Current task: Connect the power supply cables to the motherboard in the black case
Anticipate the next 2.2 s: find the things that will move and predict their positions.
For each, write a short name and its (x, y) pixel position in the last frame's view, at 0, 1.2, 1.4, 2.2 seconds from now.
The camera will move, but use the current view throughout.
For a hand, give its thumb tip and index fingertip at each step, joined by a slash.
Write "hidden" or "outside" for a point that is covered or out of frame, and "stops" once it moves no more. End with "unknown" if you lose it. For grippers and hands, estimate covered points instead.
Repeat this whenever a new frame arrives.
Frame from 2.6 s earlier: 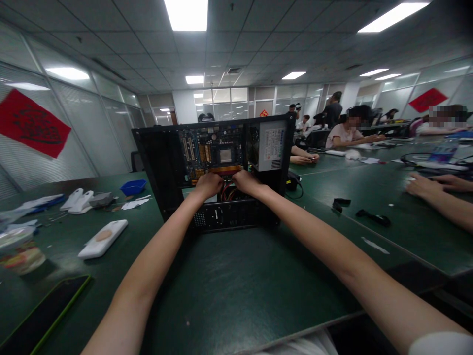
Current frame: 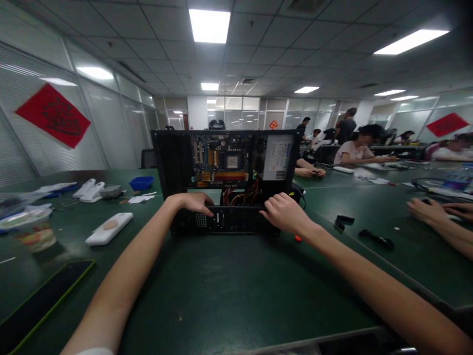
black open computer case: (226, 181) (220, 189) (219, 187) (218, 185)
left hand: (212, 215)/(214, 211) (202, 209)/(200, 200) (207, 212)/(203, 205) (209, 217)/(203, 210)
right hand: (261, 210)/(268, 209) (246, 231)/(257, 226) (248, 235)/(258, 230) (247, 235)/(256, 228)

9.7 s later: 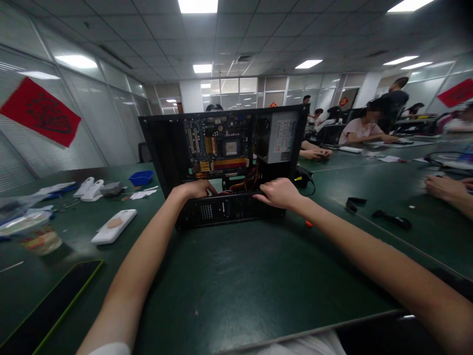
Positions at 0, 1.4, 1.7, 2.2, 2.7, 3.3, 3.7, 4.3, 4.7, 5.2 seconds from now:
multicolored power cable bundle with black connector: (239, 184) (239, 172) (239, 163) (241, 169) (239, 169) (237, 169) (233, 167) (230, 171) (230, 172) (243, 163)
left hand: (211, 201)/(217, 197) (230, 200)/(236, 155) (237, 201)/(245, 165) (239, 187)/(245, 156) (237, 184)/(243, 152) (232, 178)/(241, 148) (231, 180)/(240, 150) (231, 183)/(242, 152) (230, 184)/(241, 154) (233, 168)/(235, 155)
right hand: (254, 196)/(266, 194) (238, 164)/(249, 171) (239, 159)/(255, 171) (235, 170)/(246, 180) (235, 170)/(245, 180) (235, 167)/(228, 168) (235, 177)/(231, 175) (234, 180)/(233, 179) (233, 180)/(228, 177) (236, 164)/(227, 145)

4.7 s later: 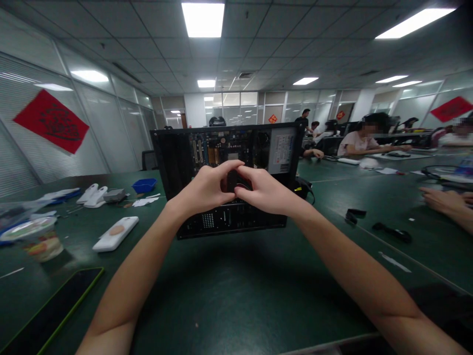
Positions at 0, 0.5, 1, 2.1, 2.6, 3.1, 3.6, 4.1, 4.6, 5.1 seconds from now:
multicolored power cable bundle with black connector: (234, 181) (246, 173) (243, 176) (236, 180) (232, 186) (232, 192) (236, 192) stops
left hand: (233, 193)/(244, 165) (237, 178)/(239, 166) (232, 174)/(230, 172) (227, 172)/(227, 168) (224, 177)/(223, 175) (222, 187)/(223, 186) (226, 186)/(228, 187) stops
right hand: (236, 189)/(232, 186) (239, 174)/(231, 156) (234, 170)/(230, 153) (244, 174)/(232, 159) (238, 178)/(235, 174) (245, 190)/(246, 188) stops

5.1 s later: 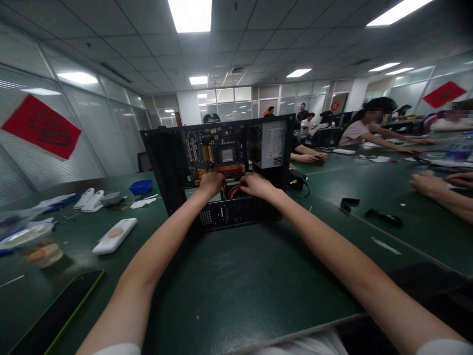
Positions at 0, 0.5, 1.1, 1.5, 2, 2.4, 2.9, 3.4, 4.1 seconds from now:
right hand: (240, 187)/(240, 185) (244, 186)/(242, 184) (234, 183)/(231, 181) (234, 183)/(232, 182) (234, 181)/(231, 178) (232, 182)/(231, 179) (233, 181)/(231, 179) (237, 179)/(234, 183) (238, 179)/(236, 182)

